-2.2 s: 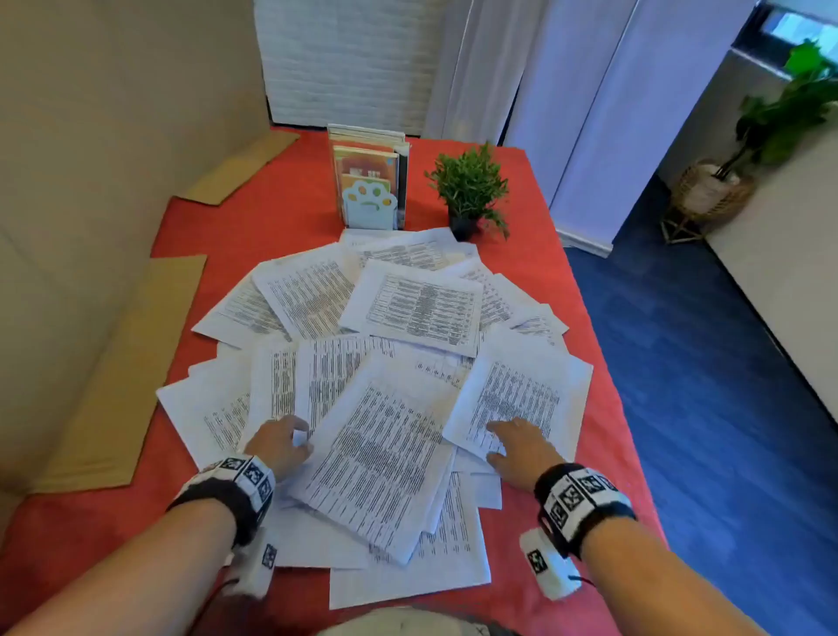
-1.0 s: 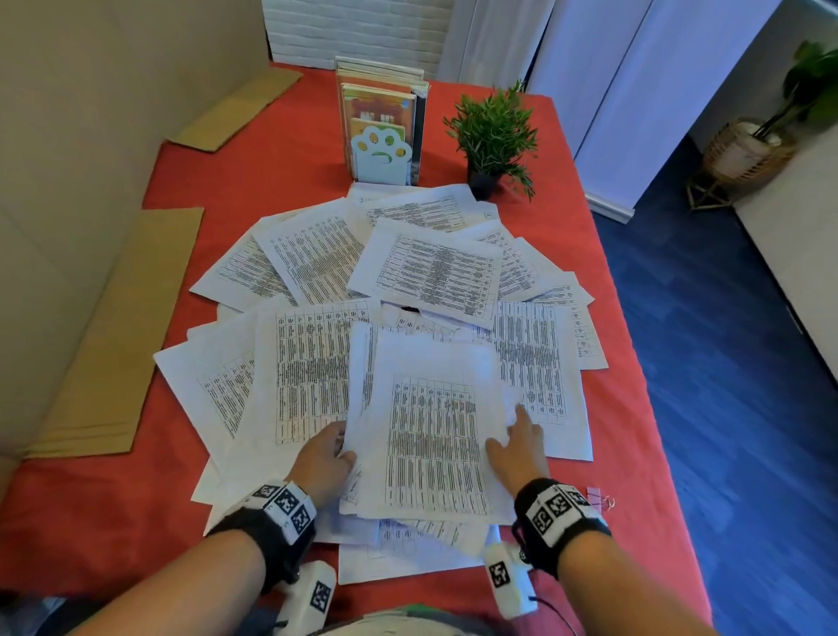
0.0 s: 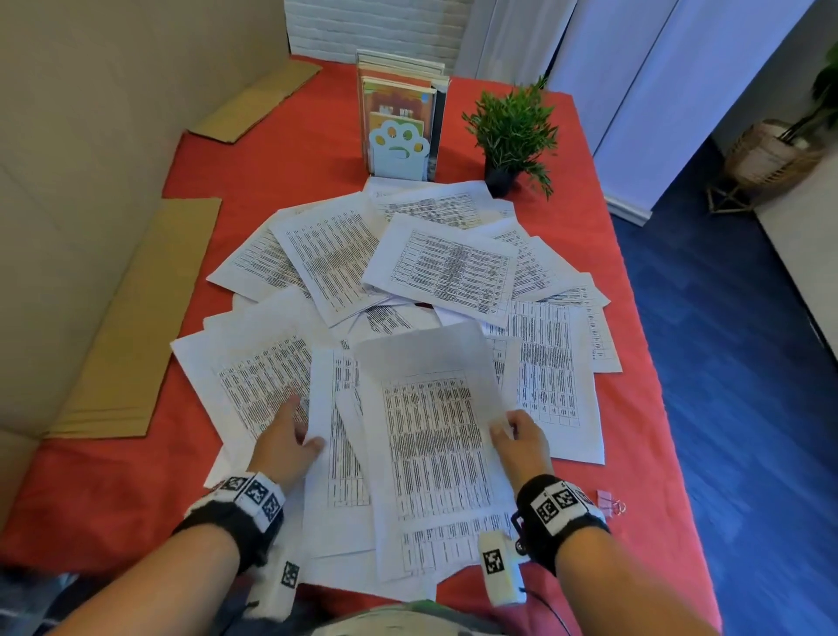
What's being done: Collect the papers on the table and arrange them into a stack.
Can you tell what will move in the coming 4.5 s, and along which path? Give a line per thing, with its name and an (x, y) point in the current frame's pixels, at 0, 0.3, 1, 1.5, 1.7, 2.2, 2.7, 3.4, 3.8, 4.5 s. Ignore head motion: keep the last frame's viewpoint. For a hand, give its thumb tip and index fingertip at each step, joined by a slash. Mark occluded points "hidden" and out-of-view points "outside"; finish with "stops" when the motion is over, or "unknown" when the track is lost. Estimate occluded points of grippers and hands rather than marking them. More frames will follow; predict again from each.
stack of printed papers: (429, 439) (425, 445) (419, 409) (443, 453) (437, 461) (412, 464) (427, 433) (380, 408) (372, 400) (364, 404)
few printed sheets: (553, 374) (553, 374) (553, 374) (553, 374) (553, 374) (553, 374) (553, 374) (534, 369) (539, 326) (507, 361)
left hand: (321, 438)/(297, 392) (309, 440)/(305, 410) (335, 380)/(339, 376) (264, 448)/(214, 393) (249, 443)/(262, 424) (306, 449)/(309, 449) (364, 405)/(359, 411) (339, 429)/(316, 405) (325, 422)/(312, 403) (310, 425)/(303, 407)
right hand: (499, 428)/(496, 424) (508, 439)/(506, 419) (472, 434)/(477, 403) (506, 461)/(500, 451) (493, 450)/(491, 450) (477, 454)/(476, 444) (485, 442)/(485, 413) (573, 401)/(597, 385) (579, 357)/(588, 357) (559, 393)/(575, 368)

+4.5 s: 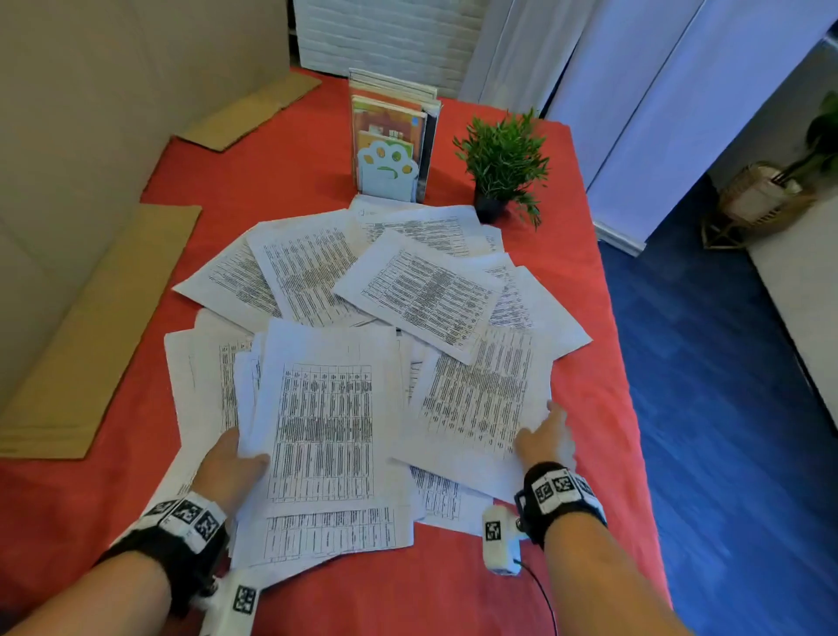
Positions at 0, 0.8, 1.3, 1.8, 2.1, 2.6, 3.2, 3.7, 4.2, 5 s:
stack of printed papers: (325, 435) (248, 366) (328, 438) (345, 449) (346, 452) (342, 540) (394, 455) (377, 469) (380, 444) (365, 429)
few printed sheets: (478, 400) (454, 467) (486, 446) (563, 366) (462, 382) (439, 400) hidden hidden hidden hidden
left hand: (261, 458)/(258, 435) (181, 398)/(170, 401) (258, 459)/(264, 444) (277, 474)/(270, 451) (288, 459)/(247, 413) (315, 436)/(289, 386) (232, 435)/(243, 394) (252, 396)/(270, 384) (251, 411)/(260, 414) (292, 455)/(294, 398)
right hand: (532, 436)/(551, 409) (516, 497)/(510, 480) (555, 455)/(548, 453) (606, 404)/(599, 403) (592, 378)/(583, 371) (519, 415)/(517, 406) (540, 458)/(534, 464) (493, 435)/(500, 446) (475, 448)/(468, 439) (418, 457)/(428, 422)

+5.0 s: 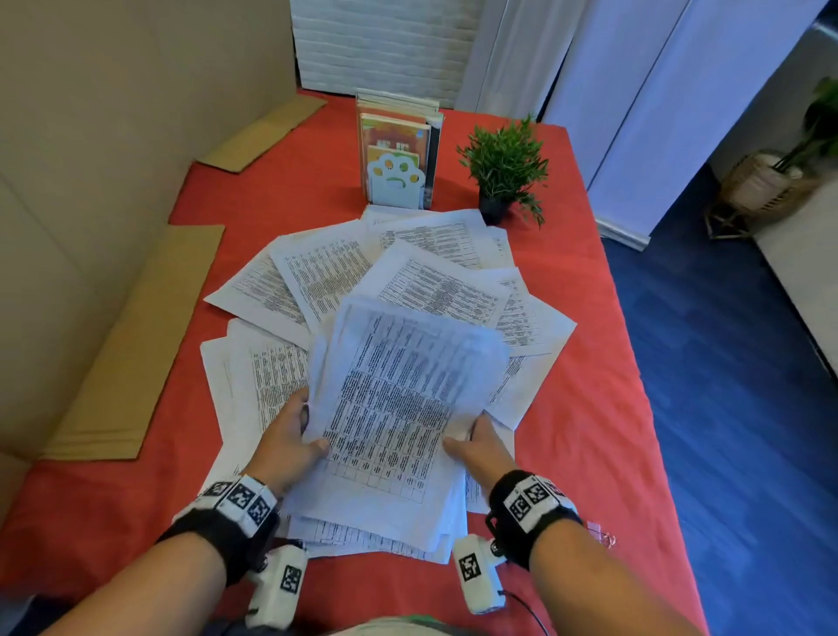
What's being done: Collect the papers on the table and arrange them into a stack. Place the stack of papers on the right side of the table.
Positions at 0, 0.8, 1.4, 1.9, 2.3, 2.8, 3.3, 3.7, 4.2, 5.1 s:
stack of printed papers: (393, 417) (416, 379) (409, 371) (409, 379) (403, 373) (363, 363) (298, 381) (286, 382) (413, 366) (571, 378)
second stack of printed papers: hidden hidden hidden hidden hidden hidden hidden hidden (229, 394) (245, 391)
printed sheet: (432, 286) (432, 286) (432, 286) (432, 286) (432, 286) (432, 286) (417, 287) (376, 297) (365, 305) (365, 305)
fanned printed sheets: (322, 270) (322, 270) (322, 270) (322, 270) (322, 270) (322, 270) (322, 270) (261, 254) (259, 277) (259, 277)
printed table sheets: (435, 236) (435, 236) (435, 236) (435, 236) (435, 236) (435, 236) (435, 236) (378, 240) stops
left hand: (328, 443)/(327, 392) (381, 349)/(332, 327) (394, 363)/(342, 322) (361, 336)/(323, 321) (376, 412)/(366, 379) (318, 394)/(320, 386) (256, 420)/(253, 410) (246, 420)/(242, 416) (371, 388)/(353, 373) (288, 412)/(249, 388)
right hand: (443, 442)/(450, 410) (490, 384)/(512, 319) (465, 403)/(471, 367) (462, 413)/(461, 378) (444, 413)/(450, 393) (497, 371)/(498, 354) (494, 360)/(493, 328) (441, 373)/(438, 336) (487, 385)/(483, 374) (508, 388)/(505, 367)

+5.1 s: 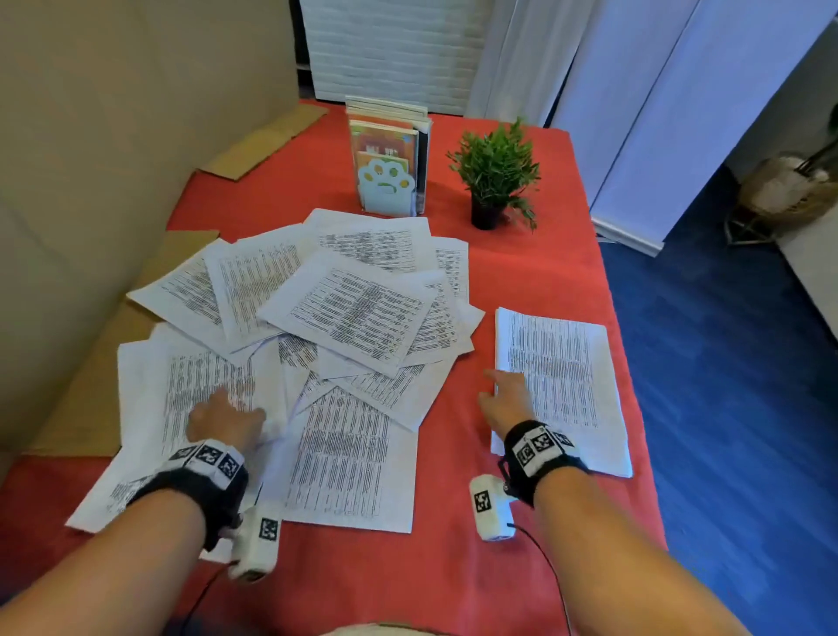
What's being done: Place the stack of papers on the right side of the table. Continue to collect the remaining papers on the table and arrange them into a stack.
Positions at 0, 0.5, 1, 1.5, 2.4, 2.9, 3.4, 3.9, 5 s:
second stack of printed papers: (209, 393) (195, 400) (221, 404) (247, 463) (278, 461) (303, 459) (374, 435) (396, 425) (300, 449)
printed sheet: (351, 309) (351, 309) (351, 309) (351, 309) (351, 309) (351, 309) (331, 311) (317, 325) (320, 328)
left hand: (259, 415)/(223, 391) (170, 440)/(116, 427) (189, 445)/(176, 379) (197, 485)/(196, 452) (220, 448)/(217, 444) (250, 407)/(255, 454) (295, 355)/(302, 338) (302, 365)/(298, 352) (237, 439)/(227, 371)
right hand: (484, 396)/(483, 374) (420, 392)/(432, 364) (409, 392)/(407, 352) (414, 442)/(411, 393) (387, 412)/(386, 407) (381, 432)/(385, 422) (448, 422)/(459, 404) (466, 414)/(472, 404) (374, 411)/(385, 388)

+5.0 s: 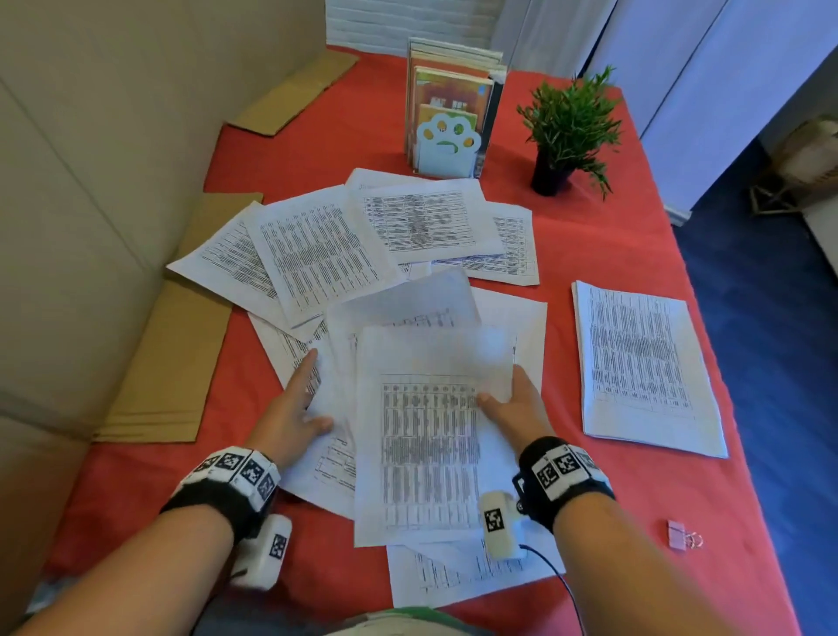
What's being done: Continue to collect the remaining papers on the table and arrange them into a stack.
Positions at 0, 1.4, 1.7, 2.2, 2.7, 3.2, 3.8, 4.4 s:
second stack of printed papers: (429, 439) (486, 495) (493, 513) (486, 500) (487, 505) (483, 489) (476, 425) (448, 415)
printed sheet: (517, 325) (517, 325) (474, 343) (452, 336) (452, 336) (394, 338) (324, 385) (347, 384)
left hand: (332, 424)/(314, 351) (401, 432)/(409, 426) (393, 400)/(401, 395) (364, 392)/(374, 386) (345, 382)/(357, 367) (333, 383)/(337, 339) (285, 366)/(263, 340) (345, 370)/(356, 373)
right hand: (477, 394)/(484, 369) (538, 466)/(535, 435) (537, 464)/(533, 458) (532, 460)/(526, 430) (526, 459)/(515, 435) (521, 442)/(513, 426) (521, 397)/(525, 351) (511, 387)/(507, 370)

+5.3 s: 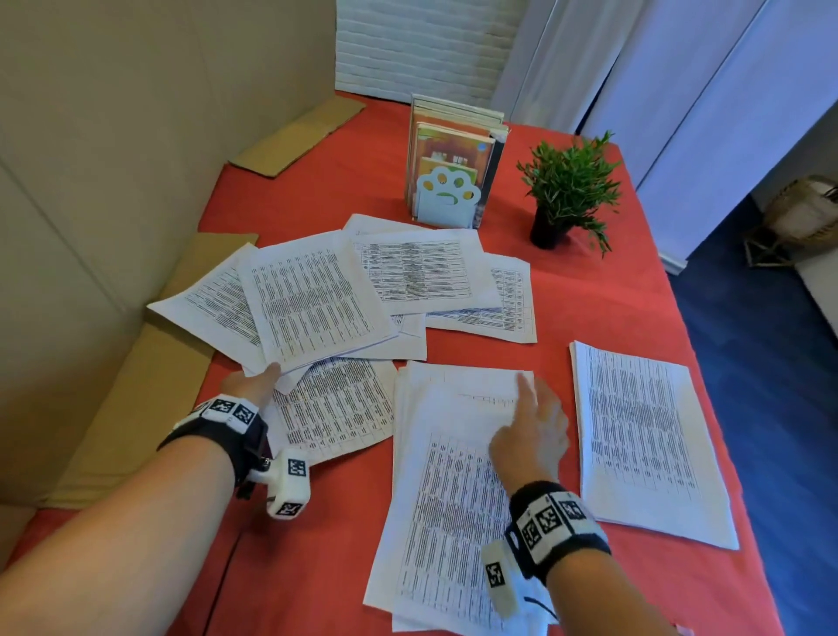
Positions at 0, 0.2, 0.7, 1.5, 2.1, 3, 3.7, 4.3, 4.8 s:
fanned printed sheets: (312, 300) (312, 300) (296, 342) (258, 422) (220, 407) (218, 407) (269, 436) (267, 473) (268, 491)
printed table sheets: (422, 271) (422, 271) (416, 274) (411, 342) (369, 430) (388, 453) (447, 453) hidden hidden
left hand: (279, 362)/(254, 384) (275, 358)/(249, 375) (243, 410)/(230, 400) (190, 517)/(138, 448) (282, 462)/(216, 424) (291, 408)/(311, 393) (228, 474)/(222, 447) (206, 504)/(198, 516) (205, 535)/(127, 479)
right hand: (516, 438)/(523, 379) (454, 392)/(441, 365) (432, 350)/(409, 340) (399, 421)/(387, 390) (429, 506)/(408, 457) (439, 427)/(446, 424) (524, 435)/(522, 446) (533, 485)/(535, 481) (531, 508)/(528, 485)

